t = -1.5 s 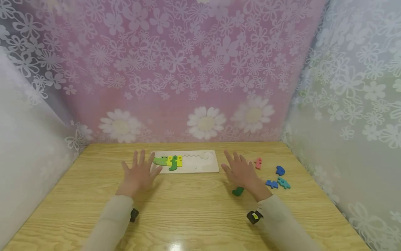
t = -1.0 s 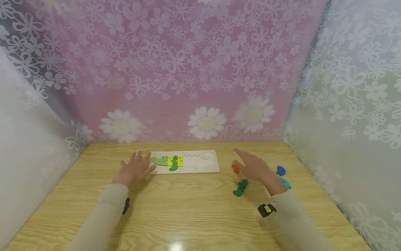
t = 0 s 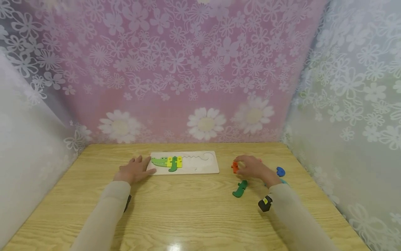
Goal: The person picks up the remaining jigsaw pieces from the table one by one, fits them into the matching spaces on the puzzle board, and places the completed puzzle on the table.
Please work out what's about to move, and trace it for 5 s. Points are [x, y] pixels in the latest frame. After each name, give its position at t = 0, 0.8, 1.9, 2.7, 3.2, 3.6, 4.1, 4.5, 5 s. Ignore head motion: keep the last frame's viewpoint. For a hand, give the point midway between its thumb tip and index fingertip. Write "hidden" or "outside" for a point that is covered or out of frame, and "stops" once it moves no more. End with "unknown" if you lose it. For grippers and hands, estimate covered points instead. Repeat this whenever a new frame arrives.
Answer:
orange puzzle piece: [235, 167] [235, 168] [228, 161] [215, 160] [206, 159] [202, 159] [197, 160] [191, 160] [186, 161]
right hand: [239, 166] [237, 168] [230, 161] [218, 160] [209, 161] [205, 160] [200, 161] [193, 162] [187, 162]

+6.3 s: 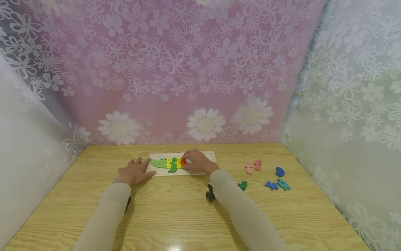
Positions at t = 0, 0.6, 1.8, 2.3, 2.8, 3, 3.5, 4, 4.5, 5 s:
light pink puzzle piece: [249, 167] [249, 167] [249, 167] [249, 167] [249, 167] [249, 167] [249, 167] [248, 168] [245, 166] [238, 163]
right hand: [186, 164] [186, 164] [218, 156] [232, 157] [243, 160] [246, 162] [249, 168] [250, 168] [247, 165] [241, 163]

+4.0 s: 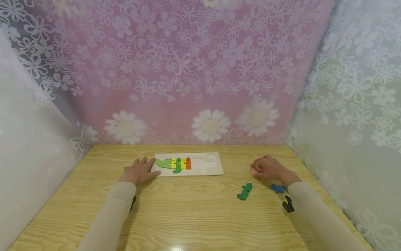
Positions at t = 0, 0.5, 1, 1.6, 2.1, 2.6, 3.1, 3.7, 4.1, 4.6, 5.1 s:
light pink puzzle piece: [254, 170] [251, 168] [243, 165] [231, 163] [217, 162] [208, 163] [203, 163] [197, 163] [193, 164] stops
right hand: [255, 171] [252, 167] [246, 165] [233, 162] [219, 161] [211, 163] [206, 164] [200, 164] [196, 164] stops

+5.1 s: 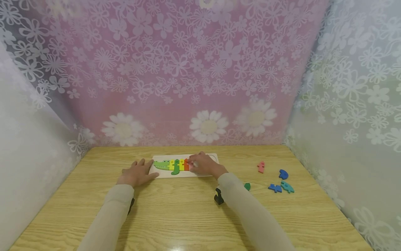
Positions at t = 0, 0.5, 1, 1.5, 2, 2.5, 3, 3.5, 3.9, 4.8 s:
darker pink puzzle piece: [261, 167] [261, 167] [261, 167] [261, 167] [261, 167] [261, 167] [261, 167] [261, 167] [261, 167] [251, 163]
right hand: [192, 165] [197, 164] [208, 163] [220, 164] [231, 163] [243, 164] [255, 165] [261, 167] [260, 167] [253, 163]

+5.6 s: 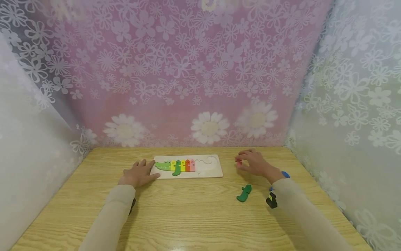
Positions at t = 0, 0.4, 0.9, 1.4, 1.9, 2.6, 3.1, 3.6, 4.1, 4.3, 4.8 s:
darker pink puzzle piece: [239, 162] [231, 161] [223, 162] [215, 163] [208, 164] [201, 165] [198, 165] stops
right hand: [240, 162] [234, 161] [225, 161] [217, 162] [210, 163] [203, 165] [199, 166] stops

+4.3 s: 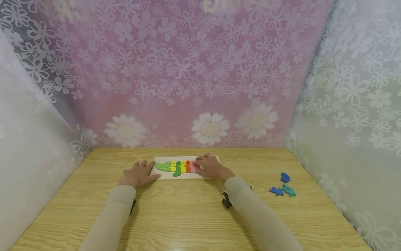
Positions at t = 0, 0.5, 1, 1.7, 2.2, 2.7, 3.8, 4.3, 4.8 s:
right hand: [198, 167] [198, 167] [199, 167] [211, 164] [223, 165] [235, 167] [261, 174] [261, 182] [251, 193]

